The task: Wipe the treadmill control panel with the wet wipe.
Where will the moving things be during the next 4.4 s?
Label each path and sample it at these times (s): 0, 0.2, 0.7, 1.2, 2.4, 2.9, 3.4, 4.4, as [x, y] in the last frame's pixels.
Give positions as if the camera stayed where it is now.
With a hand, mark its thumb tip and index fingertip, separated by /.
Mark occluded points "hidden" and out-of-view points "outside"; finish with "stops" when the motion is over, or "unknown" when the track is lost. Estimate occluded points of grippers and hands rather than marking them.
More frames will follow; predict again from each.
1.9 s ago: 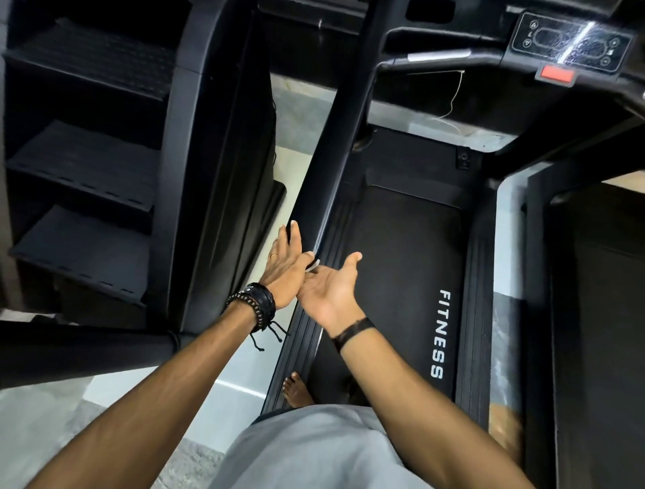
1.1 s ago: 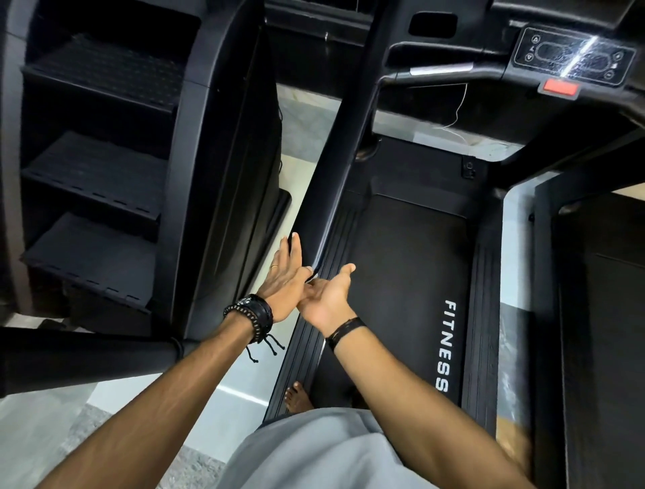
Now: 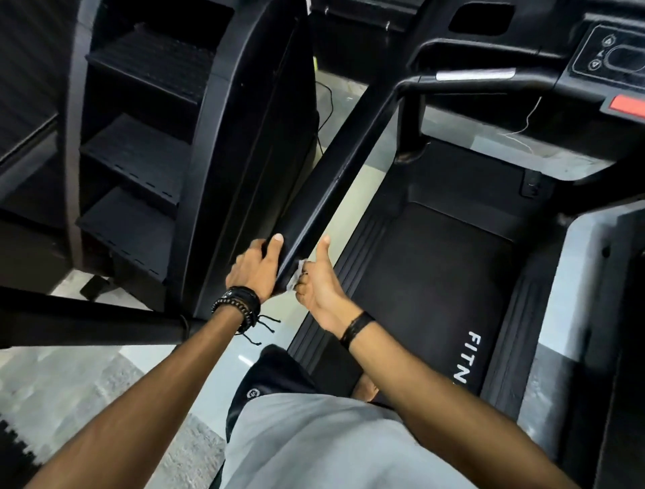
white wet wipe: [296, 275] [288, 271] [297, 261] [309, 261] [310, 240] [317, 231] [324, 222] [337, 207]
left hand: [276, 235]/[269, 242] [274, 232]/[267, 239] [274, 236]/[268, 244] [276, 236]/[271, 245] [282, 240]/[270, 217] [295, 250]/[295, 219] [310, 233]/[301, 220] [319, 217]/[307, 207]
right hand: [327, 235]/[288, 276] [320, 234]/[290, 286] [326, 220]/[288, 259] [321, 229]/[284, 268] [326, 206]/[305, 236] [329, 206]/[310, 218] [332, 193]/[307, 214] [358, 179]/[329, 204]

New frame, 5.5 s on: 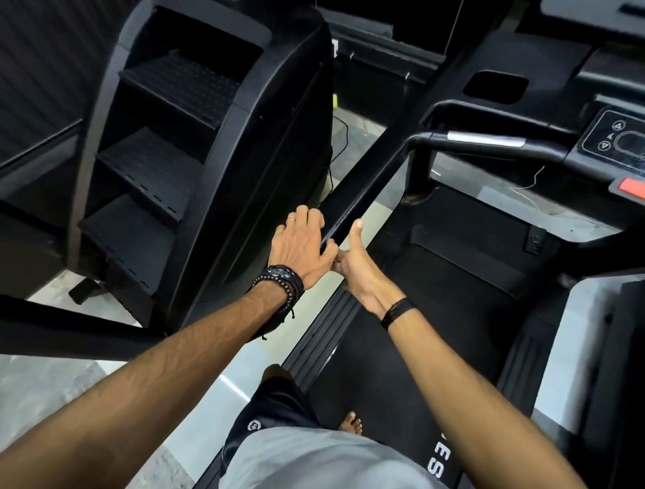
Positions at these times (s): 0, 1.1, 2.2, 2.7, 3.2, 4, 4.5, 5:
left hand: [329, 237]/[317, 227] [360, 194]/[342, 191] [360, 190]/[342, 191] [361, 187]/[340, 191] [363, 185]/[342, 189] [369, 174]/[347, 184] stops
right hand: [360, 216]/[315, 251] [379, 171]/[347, 201] [414, 150]/[378, 187] [414, 151]/[366, 181] [413, 154]/[376, 184] [407, 147]/[366, 178] [421, 145]/[368, 182] [426, 146]/[388, 171]

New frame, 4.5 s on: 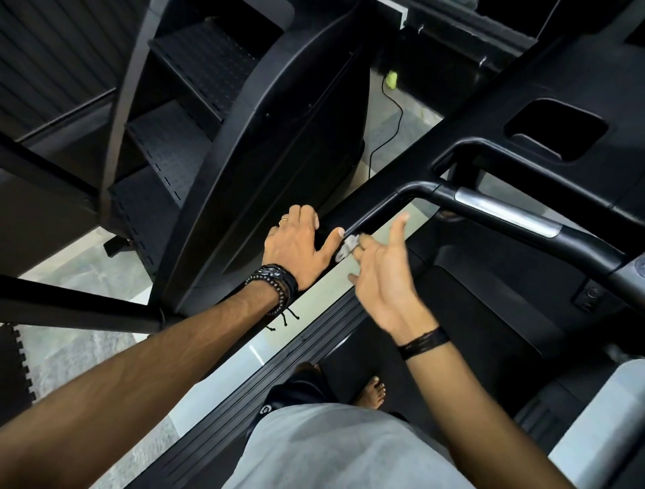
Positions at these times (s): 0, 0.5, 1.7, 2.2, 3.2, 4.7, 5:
white wet wipe: [348, 246] [361, 234] [363, 239] [393, 216] [384, 224] [375, 207] [364, 214]
left hand: [338, 229]/[314, 232] [336, 229]/[314, 229] [347, 238]/[348, 208] [349, 236]/[349, 209] [352, 237]/[352, 209] [349, 232]/[349, 206] [341, 230]/[346, 208]
right hand: [401, 213]/[342, 234] [416, 209]/[376, 220] [403, 214]/[373, 234] [438, 189]/[387, 205] [405, 185]/[384, 198] [362, 242]/[375, 199] [341, 257]/[354, 210]

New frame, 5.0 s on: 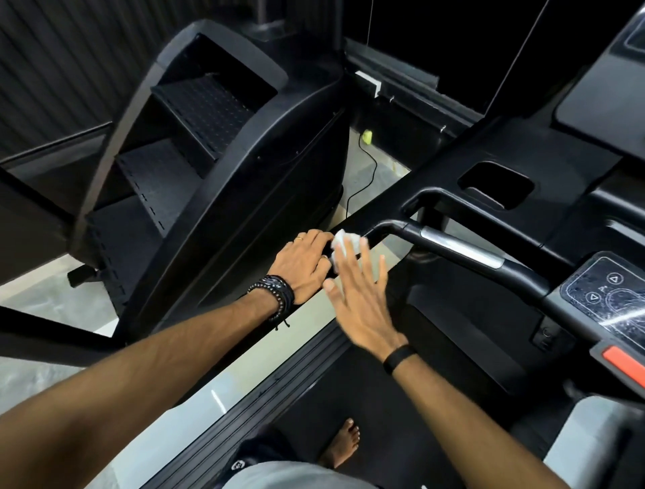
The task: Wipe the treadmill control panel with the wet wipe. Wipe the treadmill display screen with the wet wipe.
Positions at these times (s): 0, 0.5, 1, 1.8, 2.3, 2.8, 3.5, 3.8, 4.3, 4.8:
white wet wipe: [346, 243] [262, 303] [202, 349] [80, 427] [148, 359] [151, 369] [329, 252] [389, 227] outside outside
left hand: [325, 257]/[329, 240] [235, 304]/[253, 289] [148, 362]/[178, 337] [37, 427]/[93, 405] [49, 416]/[95, 399] [126, 373]/[133, 360] [235, 301]/[245, 304] [341, 244]/[348, 251] [614, 29]/[616, 24] outside
right hand: [325, 280]/[337, 240] [254, 346]/[266, 294] [187, 396]/[204, 337] outside/[91, 409] [110, 403]/[143, 360] [138, 400]/[156, 360] [334, 271]/[319, 243] [388, 244]/[381, 216] outside outside

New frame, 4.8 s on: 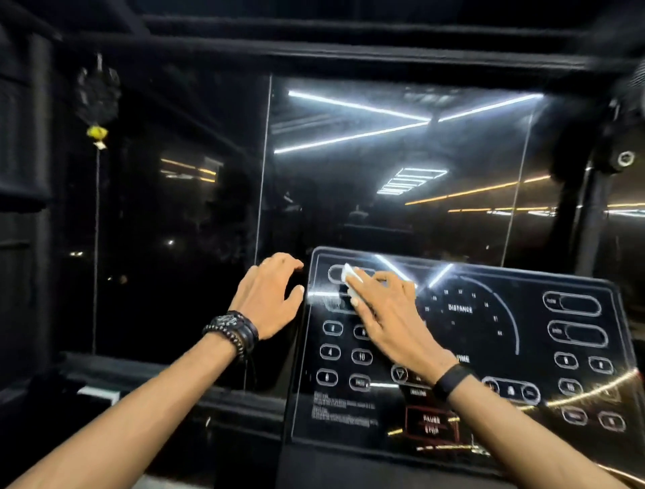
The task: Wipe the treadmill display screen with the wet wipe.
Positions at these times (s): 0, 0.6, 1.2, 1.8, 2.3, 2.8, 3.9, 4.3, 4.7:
white wet wipe: [352, 277] [337, 258] [328, 255] [322, 260] [323, 258] [323, 259] [328, 290] [306, 326] [331, 306]
left hand: [300, 283]/[301, 263] [313, 258]/[328, 243] [311, 243]/[328, 247] [307, 242]/[328, 247] [306, 242]/[328, 247] [305, 243]/[328, 244] [317, 247]/[331, 244] [325, 256]/[331, 244] [324, 256]/[331, 244]
right hand: [355, 296]/[344, 271] [353, 272]/[335, 259] [325, 253]/[323, 253] [324, 254]/[323, 258] [319, 256]/[319, 262] [321, 255]/[320, 260] [324, 297]/[323, 299] [317, 318]/[316, 319] [332, 308]/[333, 311]

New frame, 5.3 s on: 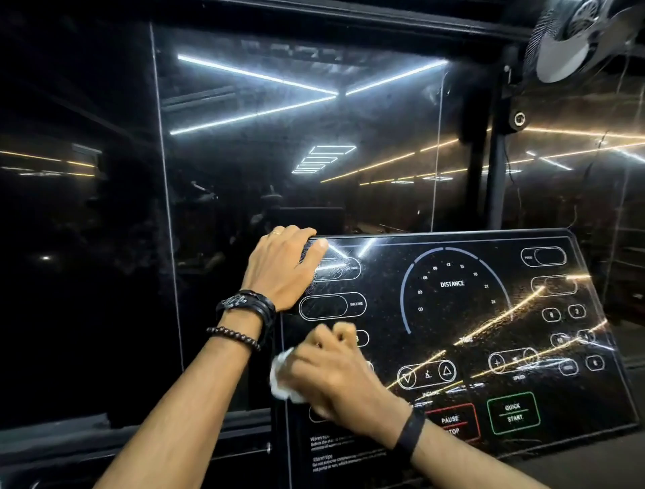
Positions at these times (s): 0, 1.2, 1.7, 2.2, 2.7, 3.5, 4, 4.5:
white wet wipe: [286, 375] [347, 315] [336, 284] [365, 241] [365, 261] [368, 288] [358, 321] [366, 325]
left hand: [324, 241]/[315, 231] [327, 242]/[315, 240] [322, 238]/[316, 244] [341, 230]/[321, 255] [358, 239]/[337, 229] [368, 243]/[335, 250] stops
right hand: [299, 352]/[296, 354] [361, 296]/[359, 302] [343, 281]/[339, 287] [365, 234]/[369, 242] [365, 249]/[374, 255] [368, 268]/[374, 272] [361, 313]/[372, 322] [371, 314]/[379, 322]

